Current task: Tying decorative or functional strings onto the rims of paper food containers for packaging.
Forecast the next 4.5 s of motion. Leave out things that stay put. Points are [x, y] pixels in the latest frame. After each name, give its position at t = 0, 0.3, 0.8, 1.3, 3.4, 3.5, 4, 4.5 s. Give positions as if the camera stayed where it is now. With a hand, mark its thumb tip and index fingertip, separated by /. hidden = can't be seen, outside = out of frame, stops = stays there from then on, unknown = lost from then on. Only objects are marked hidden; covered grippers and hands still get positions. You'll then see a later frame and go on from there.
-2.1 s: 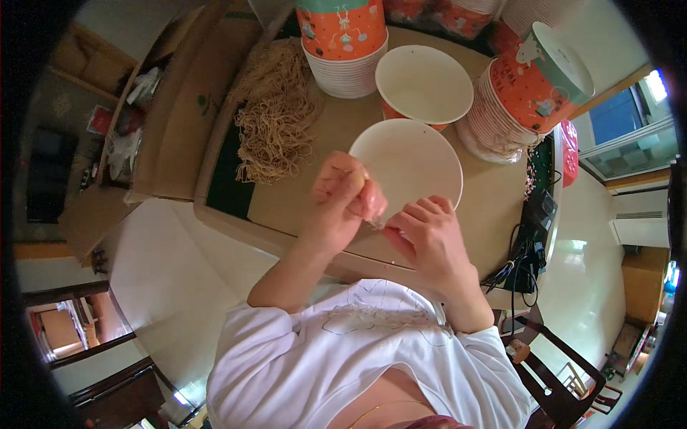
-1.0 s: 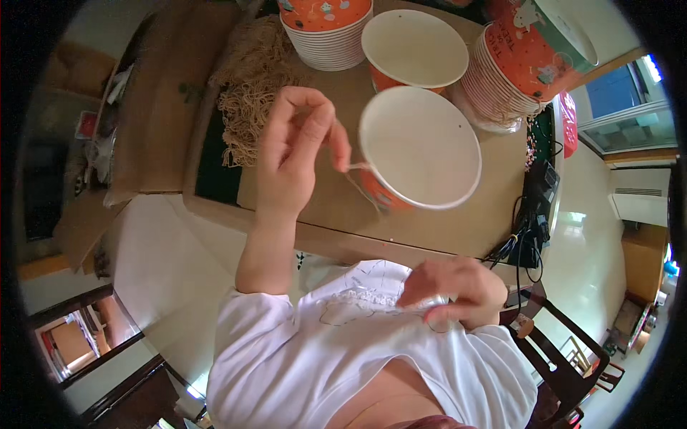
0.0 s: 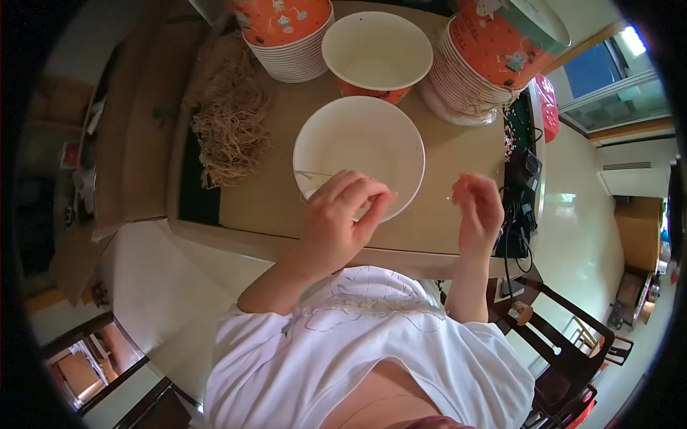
orange paper bowl with white interior: [360, 158] [364, 159] [397, 186] [396, 185] [346, 157] stops
piece of tan twine: [333, 177] [363, 195] [397, 188] [405, 185] [358, 201] [369, 209] [364, 203] [355, 197]
left hand: [382, 196]/[382, 189] [398, 217]/[395, 209] [365, 246]/[371, 238] [359, 247]/[361, 241] [398, 221]/[407, 200] [395, 221]/[405, 206] [398, 208]/[392, 212] [402, 208]/[402, 200]
right hand: [454, 191]/[452, 182] [377, 213]/[374, 189] [440, 180]/[439, 182] [465, 143]/[462, 131] [422, 220]/[422, 210] [419, 221]/[421, 210] [407, 216]/[408, 209] [409, 209]/[414, 204]

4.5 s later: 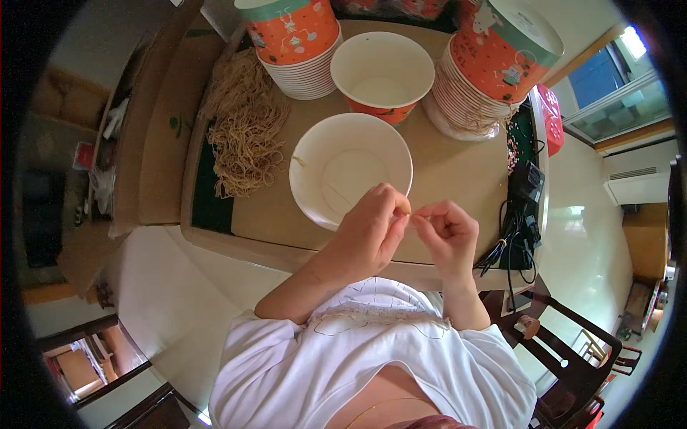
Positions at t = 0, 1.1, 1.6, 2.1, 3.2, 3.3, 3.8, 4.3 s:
orange paper bowl with white interior: [351, 171] [337, 179] [336, 185] [338, 185] [344, 185] [343, 184] [347, 189] [338, 189]
piece of tan twine: [360, 209] [336, 200] [342, 200] [359, 192] [373, 184] [373, 183] [364, 187] [371, 175]
left hand: [405, 220]/[404, 212] [373, 216]/[383, 197] [372, 197]/[371, 193] [378, 205]/[377, 190] [397, 211]/[392, 198] [399, 210]/[394, 198] [348, 174]/[349, 180] [371, 184]/[355, 165]
right hand: [412, 221]/[417, 216] [388, 207]/[389, 202] [396, 201]/[398, 188] [419, 187]/[415, 176] [391, 192]/[392, 183] [388, 196]/[390, 186] [390, 205]/[392, 200] [388, 182]/[388, 179]

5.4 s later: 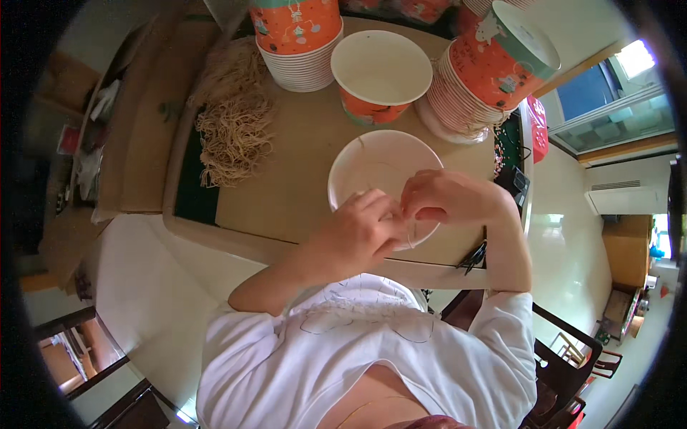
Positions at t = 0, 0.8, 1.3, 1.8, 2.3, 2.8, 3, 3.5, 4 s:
orange paper bowl with white interior: [385, 186] [383, 183] [389, 177] [397, 172] [389, 174] [381, 173] [373, 181] [364, 182] [361, 181]
piece of tan twine: [390, 205] [389, 205] [407, 206] [405, 213] [403, 205] [397, 209] [396, 208] [394, 213] [383, 216]
left hand: [390, 241]/[399, 228] [406, 248]/[406, 233] [416, 230]/[418, 216] [402, 234]/[406, 232] [389, 221]/[394, 222] [401, 221]/[396, 220] [392, 200]/[393, 209] [392, 213]/[393, 214] [375, 219]/[384, 215]
right hand: [418, 215]/[409, 212] [424, 218]/[422, 213] [426, 213]/[429, 208] [427, 211]/[430, 206] [427, 200]/[427, 199] [410, 214]/[412, 208] [402, 220]/[408, 214] [394, 223]/[404, 221] [389, 231]/[395, 221]

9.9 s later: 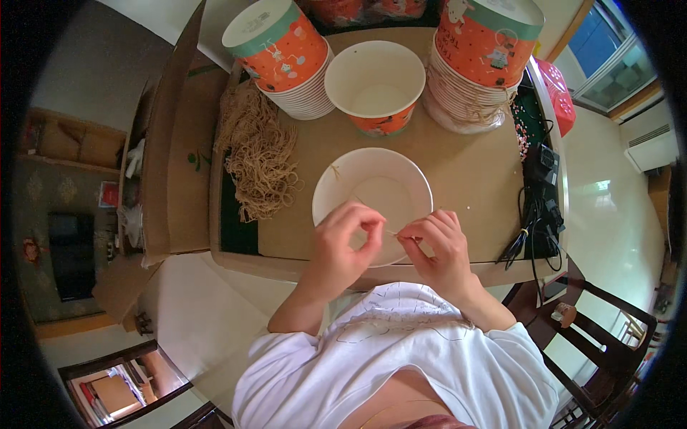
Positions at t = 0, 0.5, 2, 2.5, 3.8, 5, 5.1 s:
left hand: [382, 231]/[385, 224] [388, 230]/[385, 221] [386, 229]/[385, 224] [390, 237]/[387, 233] [383, 231]/[381, 224] [392, 241]/[390, 236] [392, 241]/[390, 236]

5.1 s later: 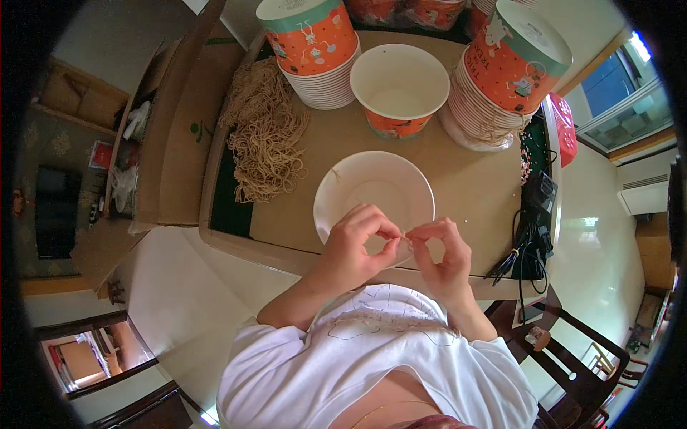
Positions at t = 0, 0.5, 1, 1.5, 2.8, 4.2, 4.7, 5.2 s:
orange paper bowl with white interior: [375, 206] [375, 206] [375, 206] [364, 198] [367, 200] [355, 198] stops
piece of tan twine: [401, 236] [401, 238] [402, 238] [406, 228] [409, 224] [413, 212] stops
left hand: [394, 243]/[394, 237] [394, 243]/[394, 238] [396, 244]/[396, 239] [394, 239]/[390, 234] [394, 227]/[390, 227] [406, 217]/[402, 215] [406, 227]/[405, 217] [408, 225]/[408, 217]
right hand: [415, 243]/[417, 239] [416, 240]/[416, 239] [416, 244]/[417, 241] [437, 230]/[444, 224] [456, 215]/[450, 222] [434, 217]/[435, 211] [426, 216]/[426, 211] [426, 215]/[424, 213]

